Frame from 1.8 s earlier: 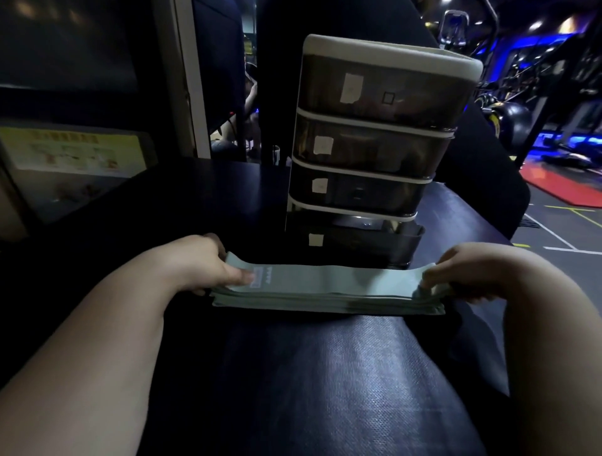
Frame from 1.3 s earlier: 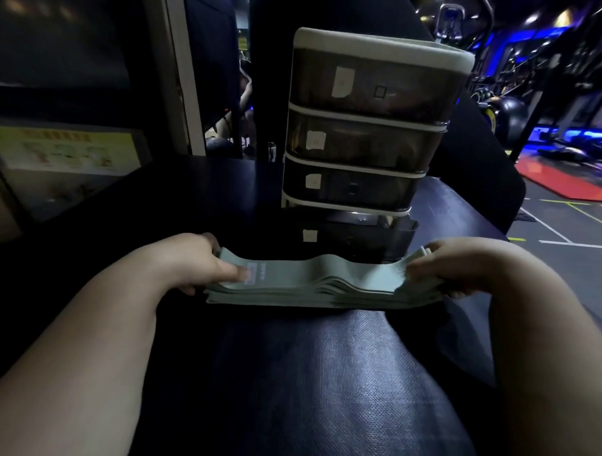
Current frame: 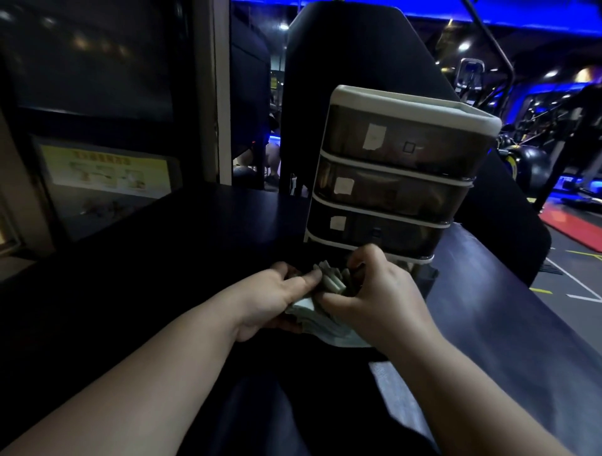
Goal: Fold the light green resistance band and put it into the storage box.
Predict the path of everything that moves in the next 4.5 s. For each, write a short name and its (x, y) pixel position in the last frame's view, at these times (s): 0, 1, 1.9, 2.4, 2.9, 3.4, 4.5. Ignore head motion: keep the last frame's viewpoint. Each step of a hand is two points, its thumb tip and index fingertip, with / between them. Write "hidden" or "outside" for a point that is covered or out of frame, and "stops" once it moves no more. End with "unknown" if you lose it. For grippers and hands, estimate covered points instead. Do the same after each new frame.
light green resistance bands: (334, 315) (339, 316) (344, 315) (343, 314) (355, 270) (380, 243) (370, 260)
left hand: (323, 266)/(316, 274) (333, 300)/(304, 276) (314, 327)/(315, 255) (314, 343)/(306, 279) (323, 302)/(317, 249) (340, 257)/(342, 213) (343, 275)/(328, 229)
right hand: (316, 292)/(348, 264) (332, 304)/(373, 277) (378, 361)/(363, 302) (384, 355)/(371, 309) (403, 301)/(389, 262) (406, 274)/(413, 223) (399, 287)/(404, 259)

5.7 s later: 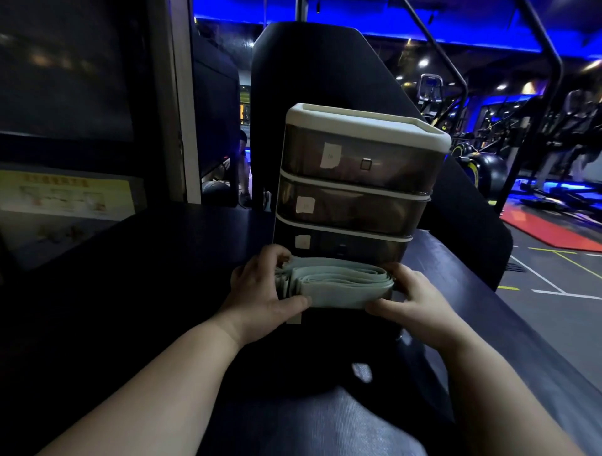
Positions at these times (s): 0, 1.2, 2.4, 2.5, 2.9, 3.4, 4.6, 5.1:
left hand: (308, 300)/(293, 256) (308, 288)/(295, 275) (308, 311)/(315, 300) (310, 309)/(316, 298) (309, 300)/(312, 295) (309, 301)/(319, 294) (316, 300)/(314, 269) (315, 296)/(318, 270)
right hand: (364, 304)/(364, 273) (359, 280)/(387, 280) (374, 275)/(377, 273) (373, 276)/(371, 270) (371, 279)/(361, 282) (355, 281)/(355, 275) (352, 285)/(348, 271) (350, 284)/(338, 272)

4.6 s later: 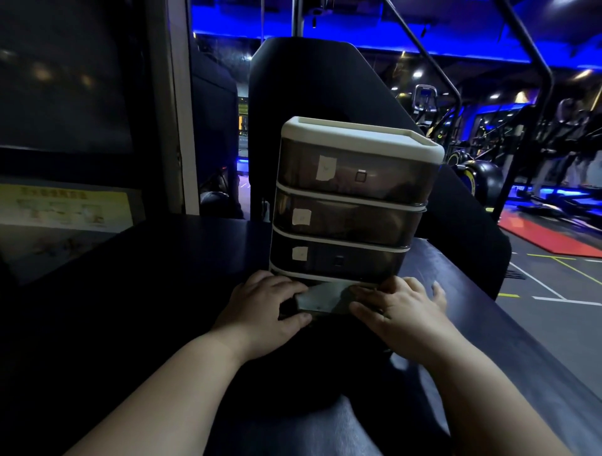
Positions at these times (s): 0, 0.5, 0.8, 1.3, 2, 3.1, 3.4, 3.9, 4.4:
four-drawer storage box with white frame: (349, 218) (349, 218) (349, 218) (349, 218) (349, 218) (349, 219) (349, 217) (336, 208) (330, 207)
dark translucent plastic drawer: (332, 332) (332, 332) (332, 332) (334, 329) (335, 314) (332, 295) (331, 293) (320, 280) (318, 278)
left hand: (314, 313)/(312, 281) (314, 309)/(316, 282) (318, 308)/(315, 280) (313, 304)/(295, 276) (301, 301)/(273, 255) (297, 305)/(280, 258) (294, 303)/(275, 256) (284, 285)/(259, 259) (277, 283)/(256, 274)
right hand: (351, 297)/(346, 283) (348, 296)/(336, 284) (334, 307)/(337, 289) (377, 325)/(374, 289) (386, 319)/(388, 269) (374, 320)/(378, 288) (375, 318)/(377, 282) (359, 292)/(370, 256) (358, 294)/(361, 296)

